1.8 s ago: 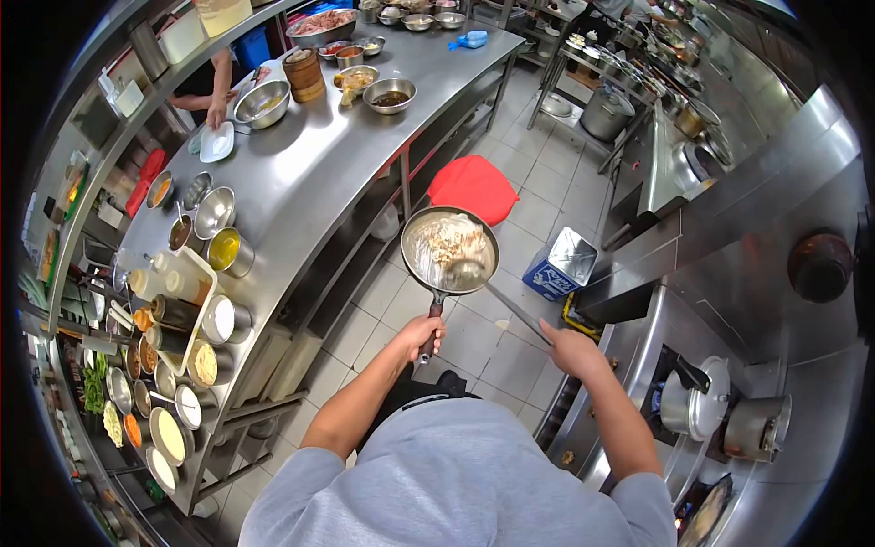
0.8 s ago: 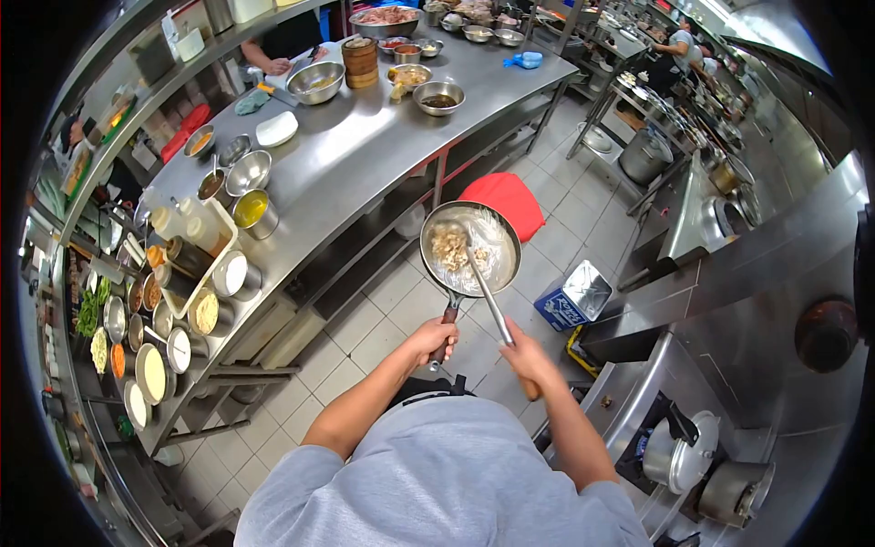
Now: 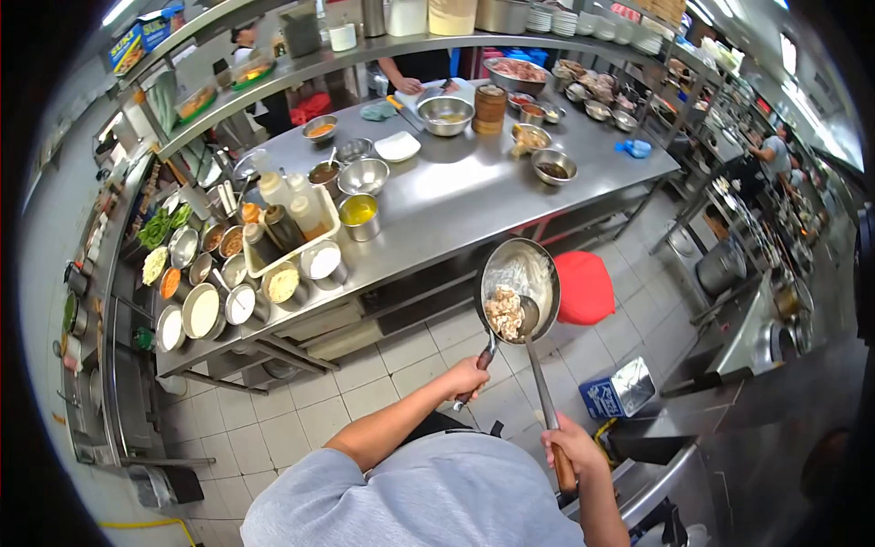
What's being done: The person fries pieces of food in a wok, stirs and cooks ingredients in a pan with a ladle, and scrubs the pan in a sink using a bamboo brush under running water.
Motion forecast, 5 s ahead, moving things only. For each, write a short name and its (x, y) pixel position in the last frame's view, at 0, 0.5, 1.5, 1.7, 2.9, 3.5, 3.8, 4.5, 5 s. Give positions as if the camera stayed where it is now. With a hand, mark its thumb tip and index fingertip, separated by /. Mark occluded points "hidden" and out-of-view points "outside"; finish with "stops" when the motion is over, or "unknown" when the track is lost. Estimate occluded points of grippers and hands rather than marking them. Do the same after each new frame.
frying pan with dark handle: (518, 291) (515, 253) (506, 199) (506, 193) (474, 192) (458, 189) (457, 184) (454, 197) (453, 207)
long metal ladle with wooden handle: (539, 376) (531, 318) (543, 253) (572, 229) (521, 236) (520, 220) (528, 167) (463, 141) (466, 146)
portion of creamy fried food pieces: (503, 313) (484, 244) (498, 219) (511, 213) (458, 191) (462, 177) (471, 128) (423, 134) (418, 140)
left hand: (489, 378)/(485, 374) (480, 349)/(477, 346) (492, 282)/(491, 283) (507, 280)/(502, 280) (497, 284)/(491, 284) (486, 268)/(482, 268) (494, 257)/(491, 257) (516, 272)/(511, 273) (513, 283)/(508, 285)
right hand: (546, 434)/(545, 418) (557, 370)/(543, 358) (594, 301)/(580, 270) (616, 281)/(608, 252) (574, 271)/(546, 266) (575, 244)/(546, 241) (577, 187)/(549, 185) (482, 155)/(475, 149) (494, 168)/(479, 151)

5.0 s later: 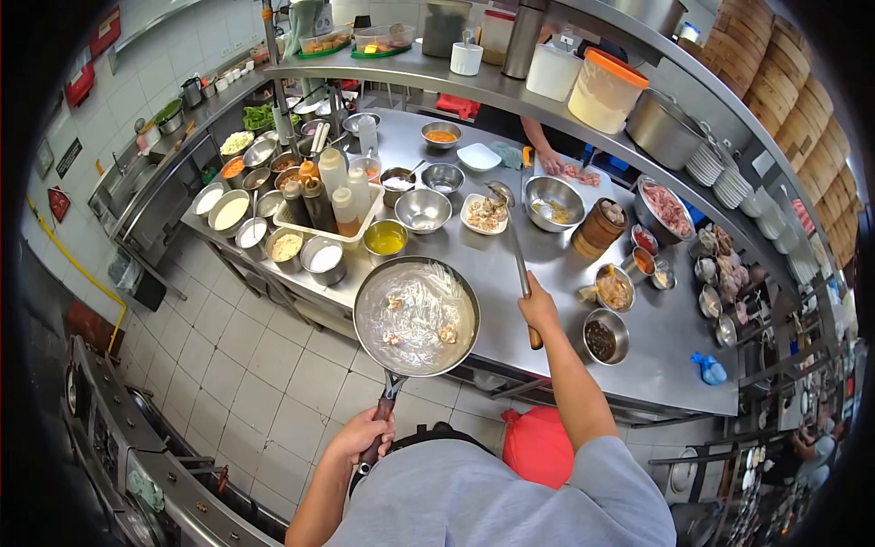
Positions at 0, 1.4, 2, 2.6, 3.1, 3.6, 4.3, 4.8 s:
frying pan with dark handle: (416, 317) (415, 309) (418, 293) (429, 303) (419, 314) (413, 309) (414, 318) (396, 325)
long metal ladle with wooden handle: (520, 257) (522, 280) (500, 370) (471, 398) (491, 370) (462, 394) (525, 276) (510, 254)
left hand: (394, 427)/(391, 424) (392, 422)/(392, 416) (389, 409)/(388, 404) (405, 415)/(399, 410) (397, 421)/(393, 418) (396, 418)/(391, 415) (387, 426)/(385, 422) (383, 434)/(380, 431)
right hand: (526, 301)/(531, 272) (529, 343)/(536, 308) (567, 421)/(549, 391) (516, 462)/(501, 433) (517, 424)/(505, 397) (514, 447)/(494, 425) (536, 324)/(530, 307) (523, 289)/(523, 263)

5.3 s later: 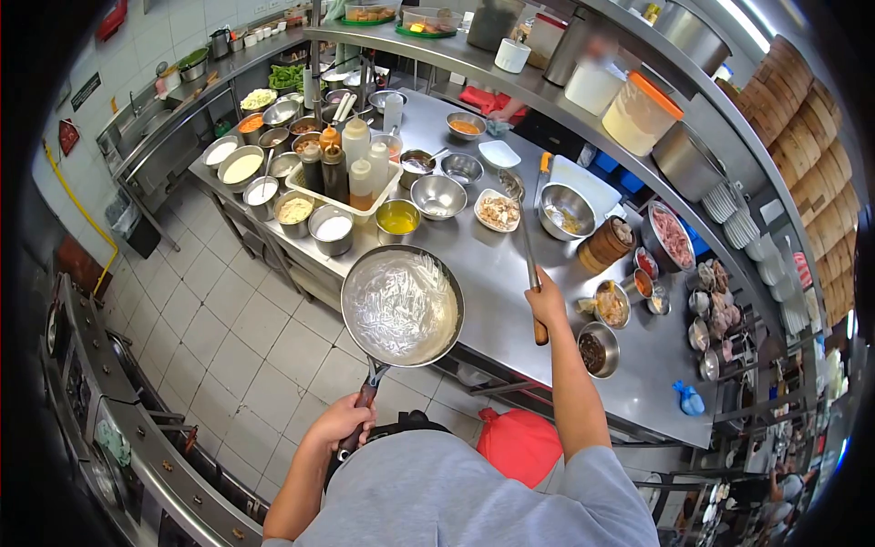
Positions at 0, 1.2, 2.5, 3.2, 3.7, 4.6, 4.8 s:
frying pan with dark handle: (402, 306) (350, 282) (115, 268) (128, 142) (152, 119) (160, 123) (160, 123)
long metal ladle with wooden handle: (528, 248) (400, 327) (134, 181) (152, 107) (150, 98) (154, 107) (154, 107)
left hand: (374, 415)/(373, 413) (326, 428)/(321, 422) (116, 279)/(116, 283) (114, 162)/(114, 163) (145, 123)/(143, 126) (142, 131)/(143, 135) (141, 132)/(142, 135)
right hand: (529, 292)/(540, 267) (493, 401)/(465, 369) (147, 182)/(149, 183) (154, 120)/(161, 117) (155, 103)/(158, 103) (149, 112)/(146, 110) (145, 110)/(144, 110)

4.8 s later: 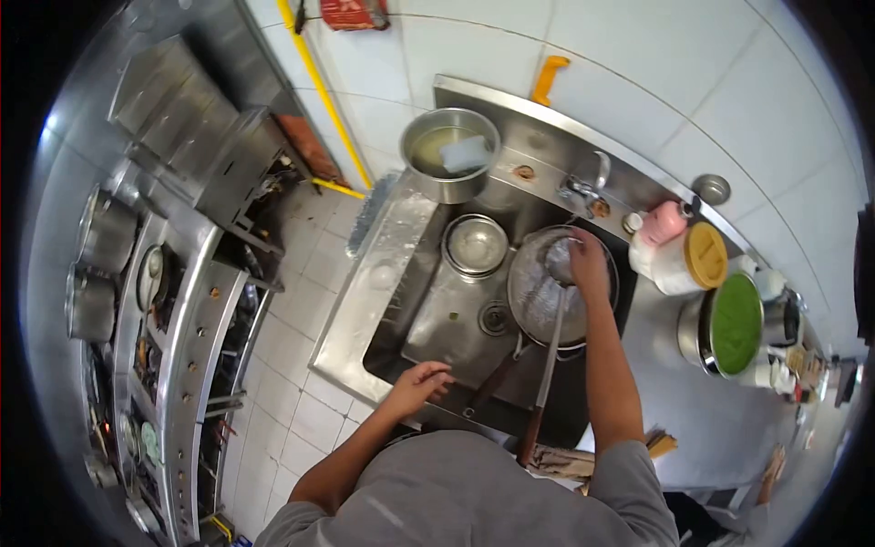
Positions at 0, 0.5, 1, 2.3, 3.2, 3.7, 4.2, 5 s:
long metal ladle with wooden handle: (552, 349) (552, 349) (552, 349) (553, 356) (553, 371) (538, 370) (514, 370) (501, 365)
bamboo wok brush: (658, 446) (658, 446) (658, 446) (658, 446) (658, 446) (626, 465) (625, 460) (557, 296)
left hand: (444, 375)/(448, 368) (503, 319)/(508, 313) (596, 199)/(592, 209) (511, 330)/(511, 318) (534, 400)/(537, 403) (513, 430)/(518, 427) (487, 425)/(493, 422) (481, 414)/(491, 413)
right hand: (570, 246)/(572, 232) (570, 185)/(578, 195) (595, 365)/(593, 366) (520, 444)/(543, 429) (521, 449)/(531, 414) (605, 482)/(626, 475) (602, 503)/(622, 476) (564, 334)/(571, 305)

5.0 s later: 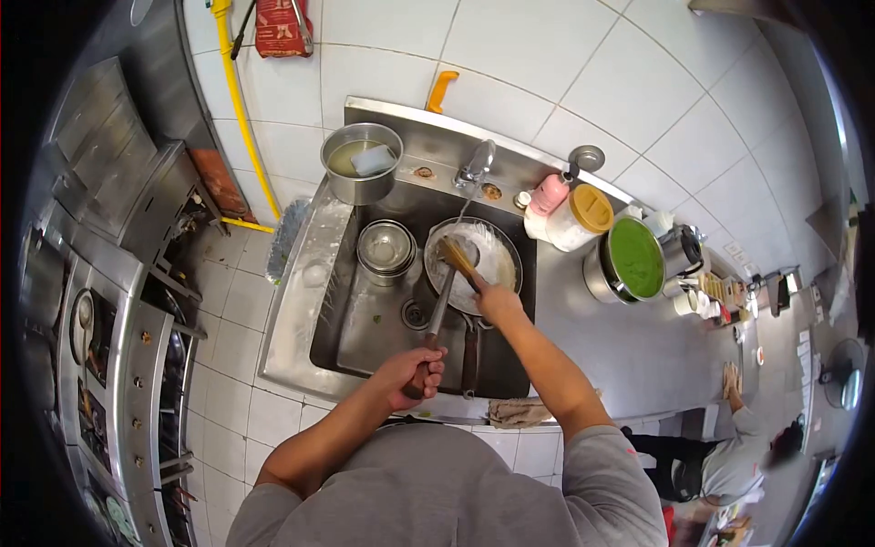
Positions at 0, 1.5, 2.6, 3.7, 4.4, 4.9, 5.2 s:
long metal ladle with wooden handle: (440, 306) (444, 311) (442, 313) (444, 304) (444, 304) (455, 295) (449, 304)
bamboo wok brush: (469, 271) (483, 278) (488, 275) (499, 297) (526, 273) (494, 243) (497, 251)
left hand: (436, 354)/(443, 354) (428, 372)/(434, 367) (427, 370)/(433, 364) (427, 366)/(431, 358) (433, 379)/(435, 367) (444, 378)/(447, 369) (435, 389)/(437, 377)
right hand: (483, 294)/(483, 268) (493, 302)/(494, 281) (505, 296)/(500, 272) (528, 322)/(516, 294) (529, 300)/(533, 273) (498, 278)/(503, 248) (499, 282)/(502, 254)

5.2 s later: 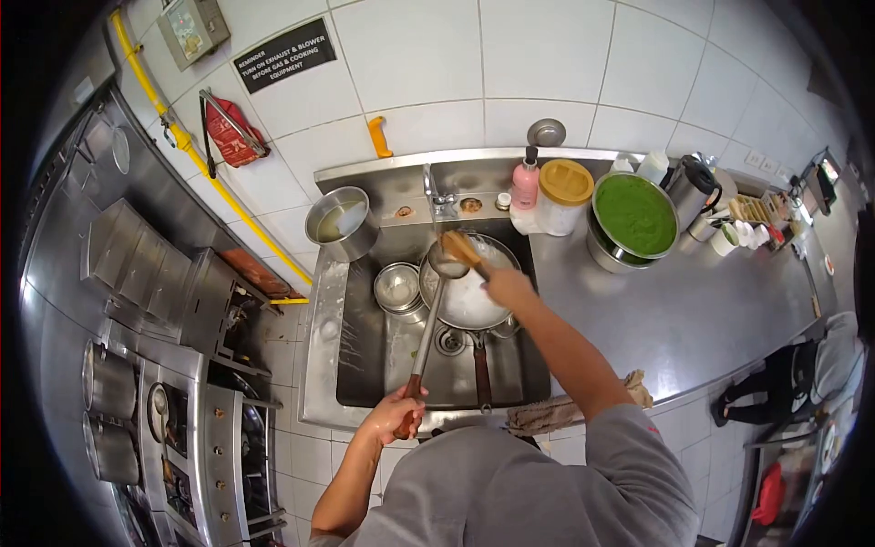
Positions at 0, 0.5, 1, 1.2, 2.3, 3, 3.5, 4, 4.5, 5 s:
long metal ladle with wooden handle: (429, 325) (425, 315) (416, 320) (412, 325) (390, 327) (382, 312) (382, 306) (389, 308) (391, 322) (393, 322)
bamboo wok brush: (476, 261) (468, 302) (476, 281) (480, 268) (449, 308) (474, 274) (451, 296) (466, 278) (481, 285) (480, 259)
left hand: (421, 406)/(426, 395) (417, 407)/(421, 392) (410, 408)/(409, 392) (405, 413)/(405, 398) (353, 395)/(350, 372) (353, 383)/(349, 357) (364, 388)/(356, 363) (359, 390)/(352, 372) (361, 392)/(350, 378) (357, 392)/(349, 385)
right hand: (481, 291)/(477, 263) (481, 304)/(476, 316) (483, 287)/(485, 283) (482, 275)/(483, 268) (475, 348)/(472, 311) (481, 312)/(485, 280) (474, 337)/(474, 304) (485, 318)/(490, 289) (496, 312)/(499, 283) (492, 293)/(495, 264)

